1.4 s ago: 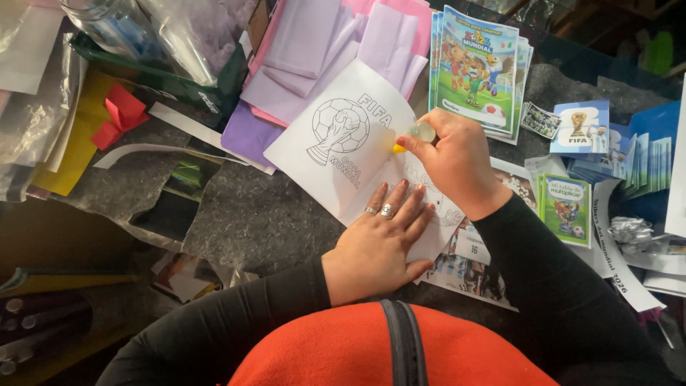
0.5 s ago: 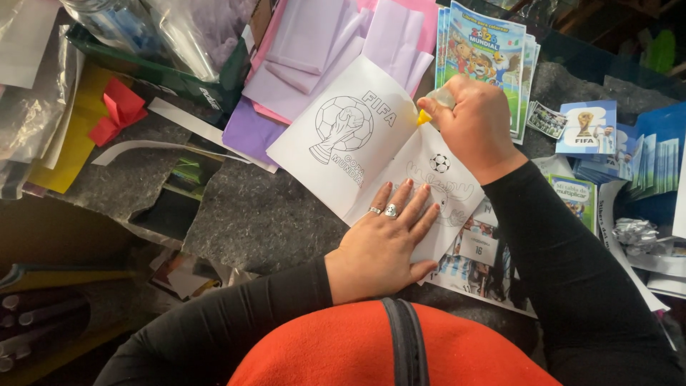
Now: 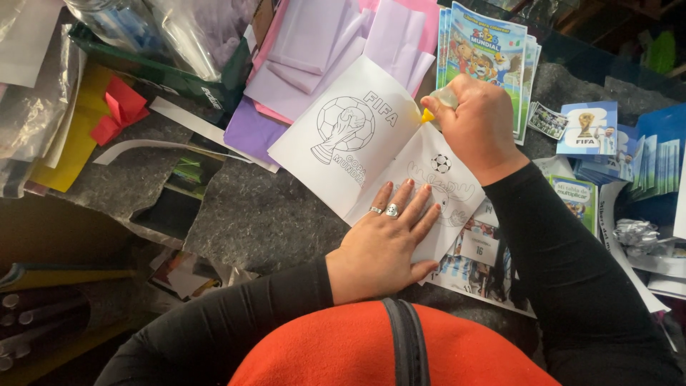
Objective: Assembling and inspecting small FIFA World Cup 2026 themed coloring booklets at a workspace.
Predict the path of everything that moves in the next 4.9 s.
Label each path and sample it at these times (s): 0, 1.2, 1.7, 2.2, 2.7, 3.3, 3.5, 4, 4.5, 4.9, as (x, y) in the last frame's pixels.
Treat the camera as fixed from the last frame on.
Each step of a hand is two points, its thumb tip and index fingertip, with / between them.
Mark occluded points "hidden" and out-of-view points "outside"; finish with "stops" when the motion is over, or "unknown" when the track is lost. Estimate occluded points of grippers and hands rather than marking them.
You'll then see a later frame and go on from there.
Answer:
glue bottle with yellow nozzle: (441, 103) (410, 138) (392, 161) (413, 141) (377, 180) (373, 184) (381, 174) (396, 159) (416, 137) (430, 118)
left hand: (433, 268)/(434, 203) (435, 270)/(434, 204) (435, 267)/(432, 204) (434, 268)/(431, 203) (432, 264)/(425, 230) (430, 268)/(423, 234) (433, 267)/(424, 228) (435, 271)/(432, 206) stops
right hand: (422, 101)/(449, 103) (391, 139)/(420, 140) (375, 163)/(404, 163) (395, 142)/(421, 146) (361, 180)/(389, 183) (355, 188)/(380, 184) (362, 177)/(388, 178) (380, 159)/(408, 162) (397, 137)/(425, 139) (414, 116)/(442, 121)

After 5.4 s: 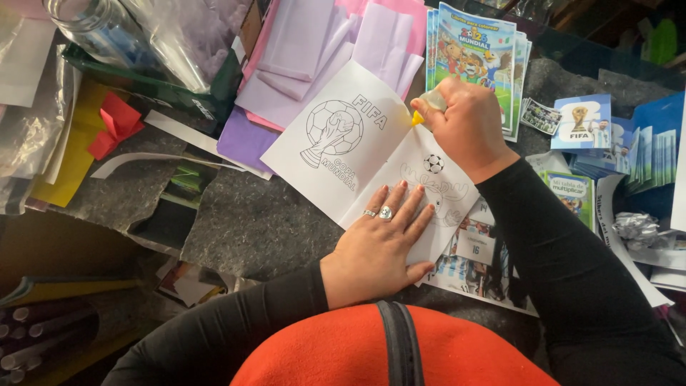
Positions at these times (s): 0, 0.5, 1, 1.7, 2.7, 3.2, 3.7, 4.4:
glue bottle with yellow nozzle: (431, 104) (504, 104) (514, 138) (486, 139) (481, 138) (487, 138) (492, 138) (493, 139)
left hand: (429, 269)/(427, 204) (430, 269)/(427, 204) (430, 266)/(428, 202) (431, 264)/(430, 201) (452, 256)/(428, 209) (448, 249)/(427, 208) (453, 248)/(426, 203) (455, 246)/(427, 201)
right hand: (414, 103)/(441, 107) (516, 95)/(507, 105) (499, 146)/(514, 121) (470, 145)/(485, 126) (463, 146)/(484, 135) (467, 146)/(489, 132) (472, 148)/(497, 133) (473, 154)/(495, 139)

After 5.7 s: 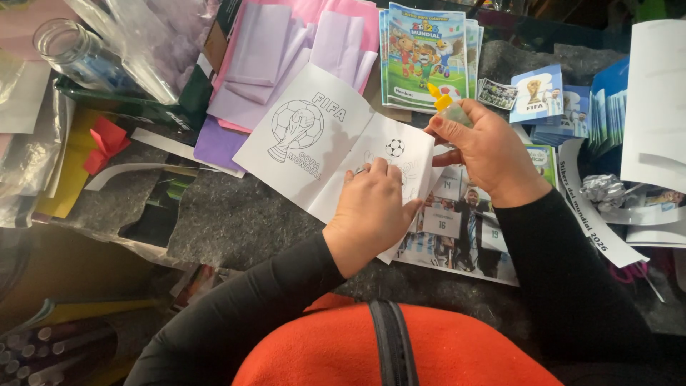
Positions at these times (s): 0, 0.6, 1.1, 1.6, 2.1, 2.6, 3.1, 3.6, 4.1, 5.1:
glue bottle with yellow nozzle: (451, 110) (449, 108) (439, 116) (440, 115) (441, 115) (441, 116) (439, 115) (439, 115) (444, 111) (503, 103)
left hand: (418, 204)/(391, 182) (399, 196)/(386, 189) (340, 137)/(337, 149) (274, 100)/(261, 104) (378, 158)/(383, 133) (361, 168)/(366, 152) (306, 229)/(317, 210) (323, 238)/(325, 213) (377, 257)/(371, 188) (379, 264)/(371, 189)
right hand: (438, 117)/(433, 118) (439, 109)/(437, 119) (425, 117)/(425, 125) (426, 118)/(425, 125) (429, 118)/(428, 126) (428, 118)/(427, 130) (425, 119)/(424, 127) (425, 118)/(424, 128) (443, 110)/(433, 121) (483, 117)/(504, 107)

